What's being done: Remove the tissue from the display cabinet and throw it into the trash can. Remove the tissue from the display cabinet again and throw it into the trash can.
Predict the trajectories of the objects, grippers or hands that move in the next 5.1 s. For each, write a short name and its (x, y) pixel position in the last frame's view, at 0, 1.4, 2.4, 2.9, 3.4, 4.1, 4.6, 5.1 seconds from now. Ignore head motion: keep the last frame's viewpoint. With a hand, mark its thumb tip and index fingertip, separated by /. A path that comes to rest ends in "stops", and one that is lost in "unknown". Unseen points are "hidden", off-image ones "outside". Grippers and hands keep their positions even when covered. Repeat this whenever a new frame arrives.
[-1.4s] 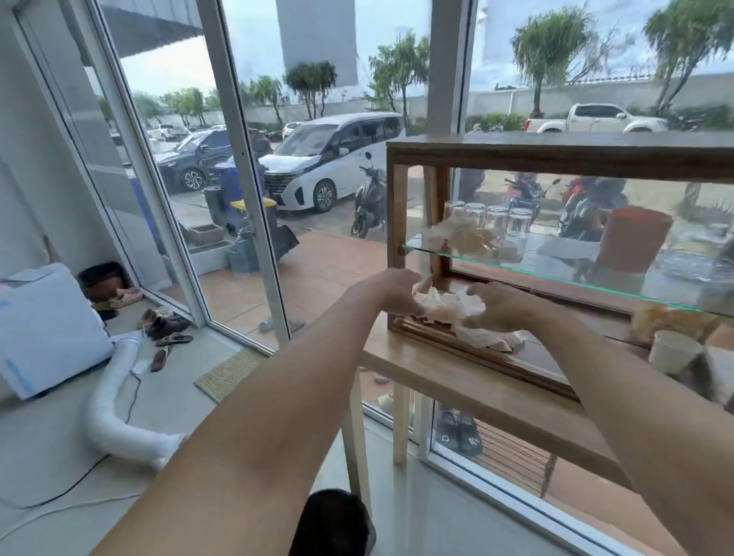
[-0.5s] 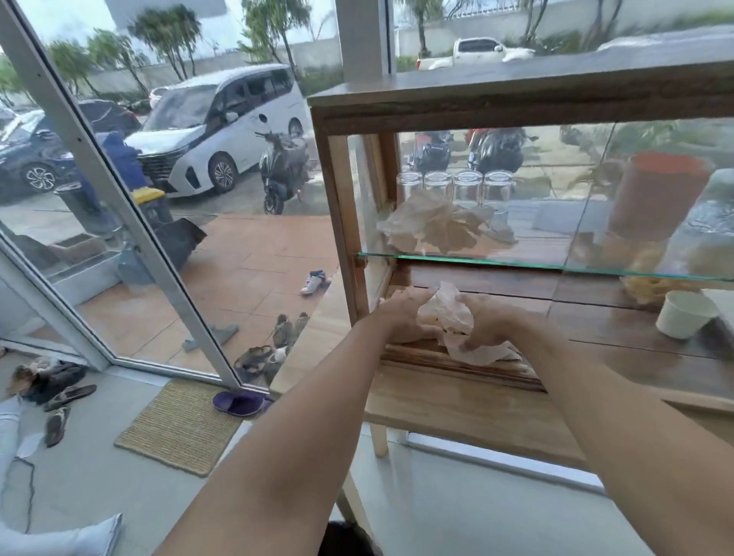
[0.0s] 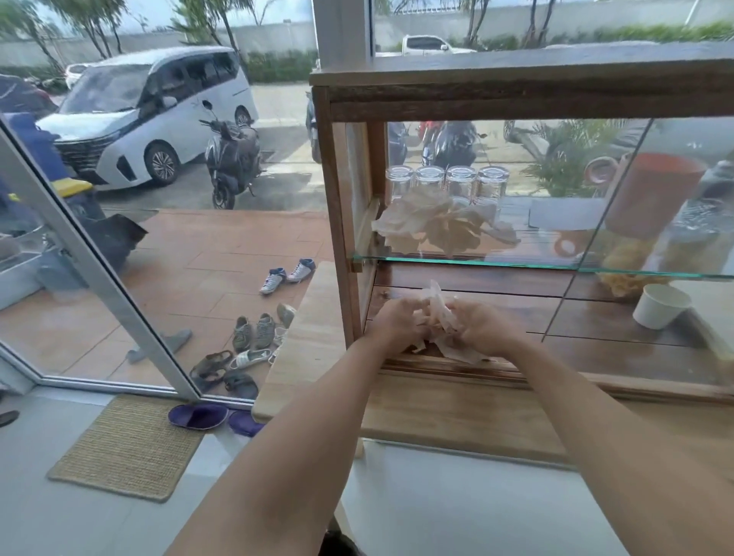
white crumpled tissue: (440, 323) (239, 547) outside outside outside stops
left hand: (437, 333)/(437, 322) (208, 552)/(216, 546) outside outside (155, 502)/(150, 484) (335, 326)/(330, 290) (450, 232)/(427, 179) (444, 246)/(439, 212)
right hand: (452, 338)/(436, 315) (207, 550)/(212, 554) outside outside/(276, 551) (174, 483)/(176, 458) (373, 311)/(368, 279) (462, 227)/(465, 191) (454, 242)/(448, 210)

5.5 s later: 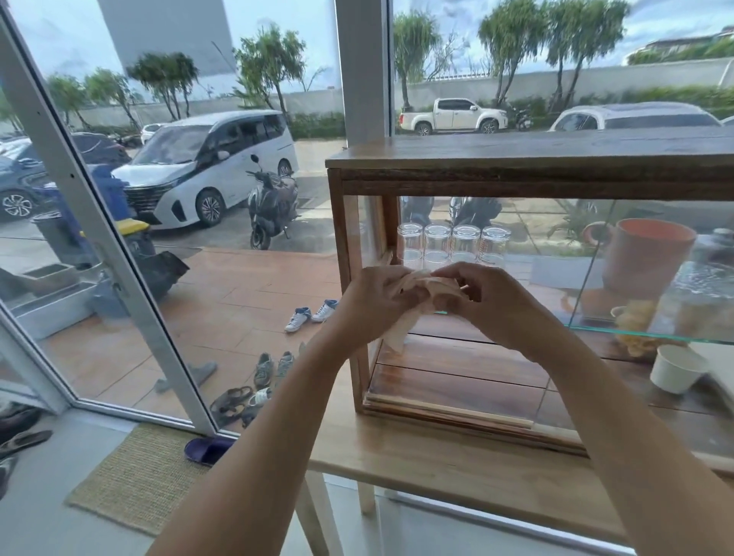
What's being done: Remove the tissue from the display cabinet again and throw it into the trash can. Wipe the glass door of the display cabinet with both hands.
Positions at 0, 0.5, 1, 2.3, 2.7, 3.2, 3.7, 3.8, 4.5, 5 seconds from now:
beige crumpled tissue: (422, 298) (252, 447) outside outside outside hidden hidden hidden hidden hidden
sliding glass cabinet door: (667, 327) (667, 327) (667, 327) (667, 327) (667, 327) (667, 327) (667, 327) (667, 327) (667, 327) (724, 335)
left hand: (429, 288)/(428, 292) (253, 435)/(264, 432) outside outside (179, 543)/(175, 528) (170, 382)/(162, 357) (406, 306)/(405, 277) (462, 302)/(459, 270) (574, 241)/(616, 257) (604, 266)/(634, 276)
right hand: (435, 301)/(426, 283) (268, 429)/(260, 426) outside outside (207, 509)/(215, 489) (189, 378)/(199, 334) (442, 279)/(454, 246) (500, 280)/(515, 247) (640, 276)/(686, 221) (639, 277)/(684, 223)

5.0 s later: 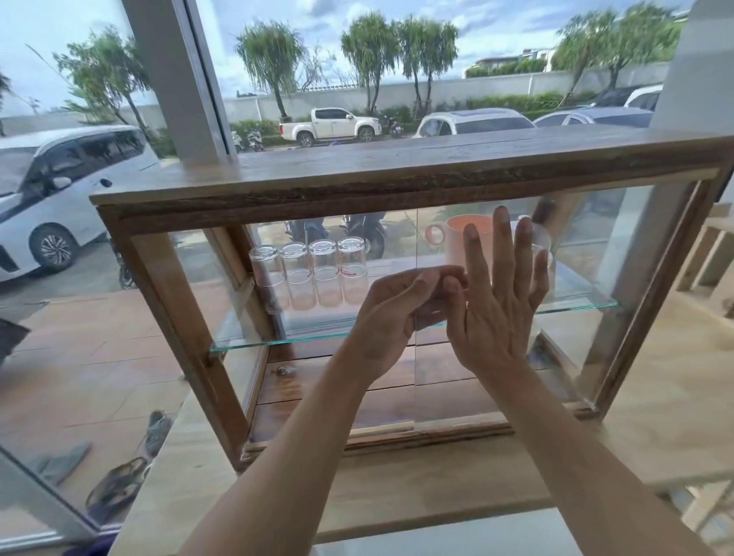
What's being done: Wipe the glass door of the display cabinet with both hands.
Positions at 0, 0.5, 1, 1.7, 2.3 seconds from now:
sliding glass cabinet door: (531, 310) (441, 317) (323, 333) (343, 334) (343, 334)
left hand: (428, 269)/(456, 272) (359, 289)/(380, 280) (249, 300)/(267, 294) (317, 353)/(254, 269) (314, 373)/(256, 268)
right hand: (458, 274)/(478, 221) (457, 272)/(481, 219) (457, 274)/(481, 221) (339, 328)/(351, 259) (322, 356)/(336, 259)

